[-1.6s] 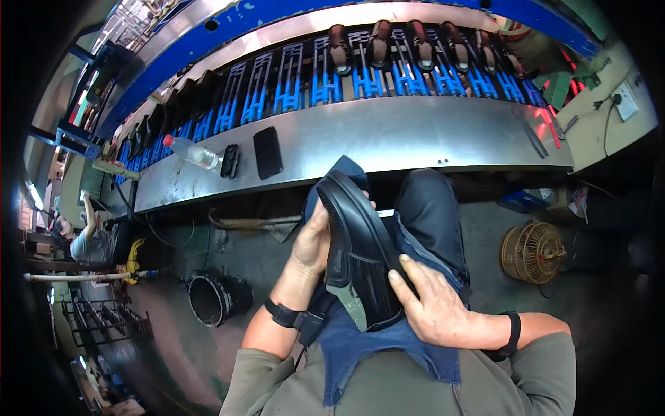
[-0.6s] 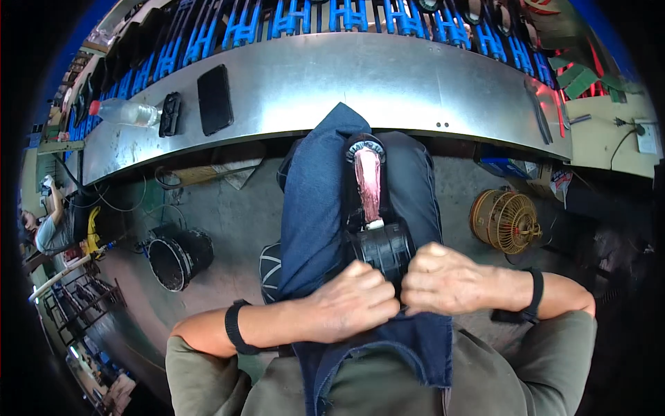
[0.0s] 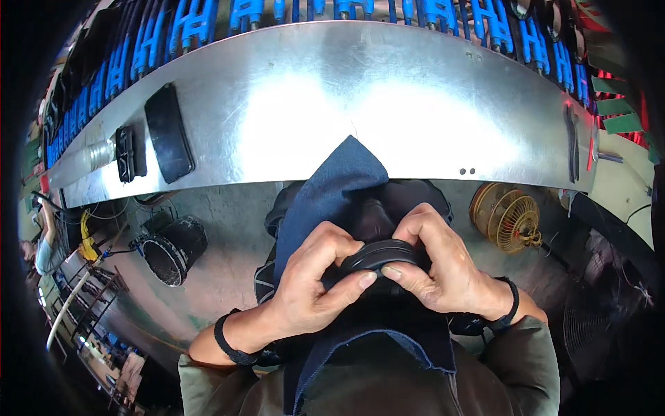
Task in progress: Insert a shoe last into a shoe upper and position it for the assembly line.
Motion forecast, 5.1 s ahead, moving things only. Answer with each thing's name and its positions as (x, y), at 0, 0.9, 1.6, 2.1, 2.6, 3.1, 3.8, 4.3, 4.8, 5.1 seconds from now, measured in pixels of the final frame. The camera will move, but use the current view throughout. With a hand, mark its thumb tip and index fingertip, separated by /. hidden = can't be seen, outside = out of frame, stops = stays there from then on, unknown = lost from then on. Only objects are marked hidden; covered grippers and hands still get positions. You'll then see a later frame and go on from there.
black shoe upper on green last: (374, 220) outside (459, 408) (204, 30) hidden hidden hidden hidden hidden hidden
black rubber sole: (378, 256) outside (467, 300) (248, 47) hidden hidden hidden hidden hidden hidden
black shoe upper on green last: outside outside outside outside outside (546, 227) (448, 391) outside outside outside
black rubber sole: hidden hidden hidden hidden hidden hidden (310, 264) (295, 348) outside (328, 400)
left hand: (371, 277)/(362, 255) outside (360, 298)/(366, 267) (208, 11)/(200, 13) (189, 6)/outside unknown
right hand: (386, 275)/(402, 242) outside (503, 329)/(498, 294) outside outside (493, 172)/(524, 152) (465, 296)/(430, 276) (484, 303)/(408, 311) (402, 392)/(360, 360) (399, 396)/(369, 360)

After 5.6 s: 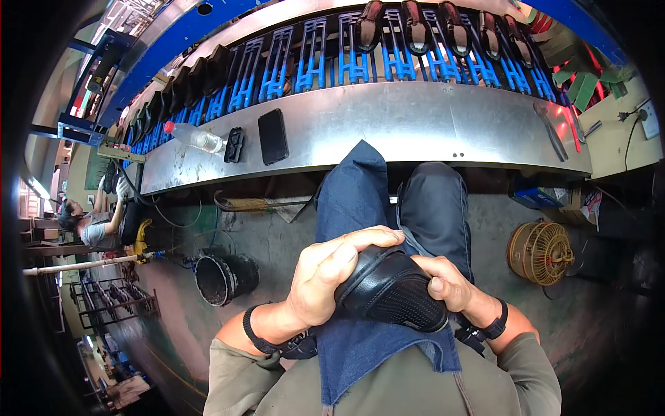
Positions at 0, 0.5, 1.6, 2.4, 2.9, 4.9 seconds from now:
black shoe upper on green last: (395, 292) (414, 291) (472, 251) (306, 279) (335, 291) (399, 150)
black rubber sole: (364, 264) (371, 267) (422, 226) (340, 216) (369, 232) (401, 208)
left hand: (345, 257)/(390, 241) (382, 309)/(393, 245) (411, 263)/(422, 202) (292, 235)/(344, 201) (348, 233)/(315, 162) (391, 227)/(390, 204)
right hand: (428, 285)/(399, 277) (430, 279)/(401, 272) (471, 233)/(432, 220) (344, 251)/(328, 184) (373, 227)/(345, 186) (411, 219)/(419, 201)

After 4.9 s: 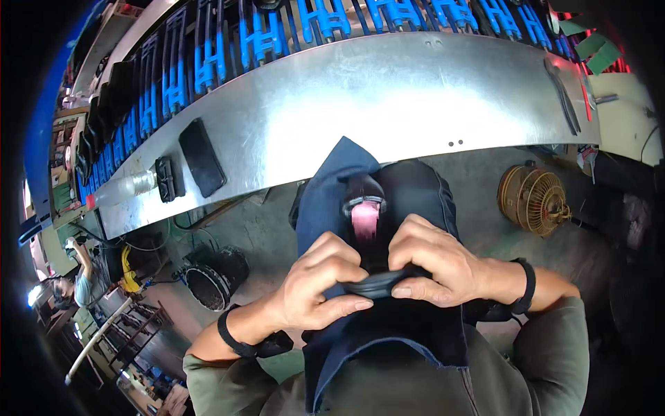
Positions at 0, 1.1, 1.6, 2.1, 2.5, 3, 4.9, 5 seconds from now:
black shoe upper on green last: (365, 211) outside (345, 324) (415, 316) (247, 91) (207, 49) (120, 90) (120, 90)
black rubber sole: (378, 281) hidden hidden hidden (268, 88) hidden hidden hidden
black shoe upper on green last: outside outside outside outside outside outside (434, 273) (436, 285)
left hand: (369, 306)/(363, 281) (365, 378)/(370, 285) (336, 265)/(335, 214) (417, 284)/(417, 232) (230, 74)/(229, 75) (229, 59)/(205, 45) (231, 310)/(255, 276) (211, 307)/(262, 292)
right hand: (393, 295)/(402, 270) (468, 399)/(379, 364) (360, 289)/(368, 226) (496, 214)/(465, 213) (311, 24)/(327, 10) (314, 5)/outside (464, 247)/(431, 240) (474, 249)/(431, 237)

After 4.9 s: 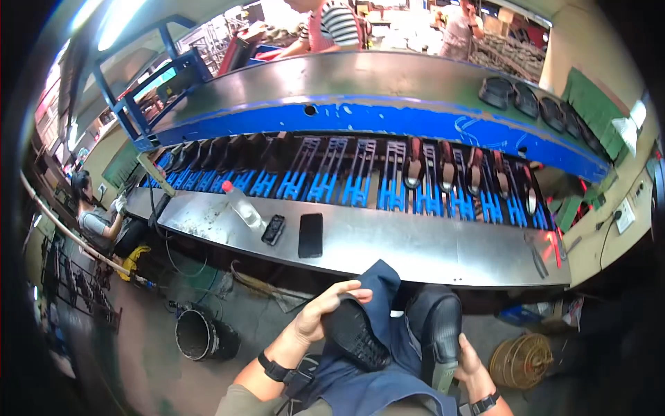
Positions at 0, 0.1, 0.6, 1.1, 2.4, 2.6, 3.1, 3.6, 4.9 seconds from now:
black shoe upper on green last: (441, 338) (445, 335) (438, 338) (436, 359) (445, 360) (444, 361) (443, 365) (474, 345) (428, 354)
black rubber sole: (355, 333) (356, 335) (376, 337) (392, 335) (414, 345) (414, 348) (412, 349) (432, 330) (405, 302)
left hand: (335, 290)/(359, 283) (315, 287)/(356, 293) (346, 298)/(380, 297) (381, 314)/(399, 311) (418, 340)/(425, 330) (421, 345)/(425, 335) (418, 378)/(426, 330) (442, 367)/(435, 310) (412, 309)/(402, 281)
right hand: (459, 333)/(437, 335) (466, 326)/(440, 325) (455, 333)/(423, 331) (455, 355)/(407, 356) (446, 362)/(412, 361) (444, 364)/(412, 363) (441, 362)/(411, 367) (458, 338)/(426, 340) (410, 335)/(421, 305)

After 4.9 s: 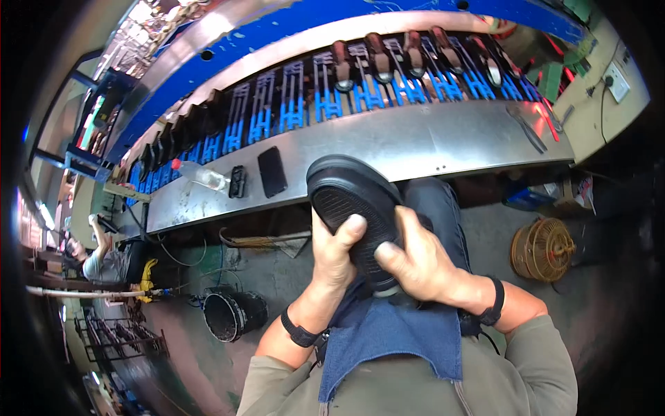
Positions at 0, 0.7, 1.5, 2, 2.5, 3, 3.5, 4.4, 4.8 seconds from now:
black shoe upper on green last: (382, 283) (335, 280) (374, 254) (383, 237) (389, 223) (394, 227) (398, 241) (391, 254) (395, 238)
black rubber sole: (353, 213) (356, 252) (376, 320) (385, 235) (392, 235) (390, 193) (390, 223) (380, 209) (383, 187)
left hand: (361, 220)/(350, 188) (299, 245)/(346, 230) (330, 218)/(358, 217) (375, 182)/(380, 188) (381, 261)/(383, 241) (383, 201)/(379, 191) (375, 219)/(372, 192) (383, 236)/(340, 187) (395, 206)/(374, 176)
right hand: (375, 253)/(388, 210) (349, 244)/(324, 214) (386, 277)/(360, 242) (385, 180)/(384, 186) (405, 256)/(406, 231) (390, 202)/(400, 185) (397, 207)/(380, 195) (383, 229)/(380, 175) (392, 194)/(388, 167)

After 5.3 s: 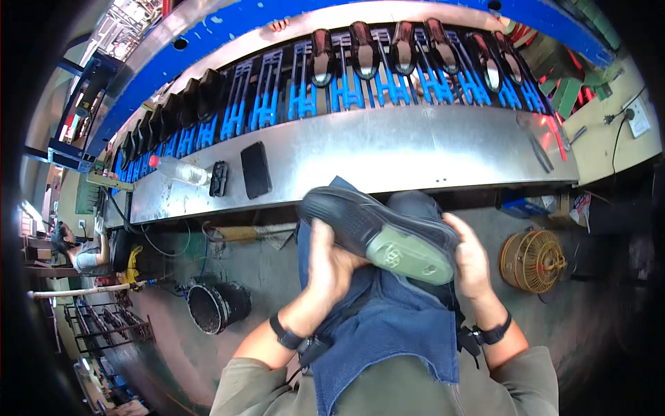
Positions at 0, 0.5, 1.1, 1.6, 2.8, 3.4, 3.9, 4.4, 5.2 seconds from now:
black shoe upper on green last: (210, 94) (210, 94) (274, 100) hidden (176, 109) stops
black shoe upper on green last: (382, 237) (353, 135) hidden hidden (194, 99) stops
black rubber sole: (390, 208) (377, 132) hidden hidden hidden hidden hidden hidden hidden
black shoe upper on green last: (322, 57) (322, 57) (323, 68) (422, 139) (404, 272) (424, 270) (382, 331) (380, 338) (394, 323)
black rubber sole: hidden outside outside outside (335, 251) (304, 274) (344, 299) (349, 293) (364, 295)
left hand: (323, 218)/(353, 211) (355, 138)/(332, 120) (282, 105)/(264, 89) outside (297, 212)/(289, 204) (238, 230)/(280, 219) (307, 313)/(367, 268) (321, 310)/(373, 273) (385, 337)/(367, 283)
right hand: (463, 242)/(447, 218) (406, 75)/(384, 91) (330, 76)/(328, 62) (439, 187)/(451, 158) (403, 232)/(397, 217) (454, 265)/(413, 273) (415, 319)/(369, 293) (413, 312)/(373, 288) (418, 297)/(379, 290)

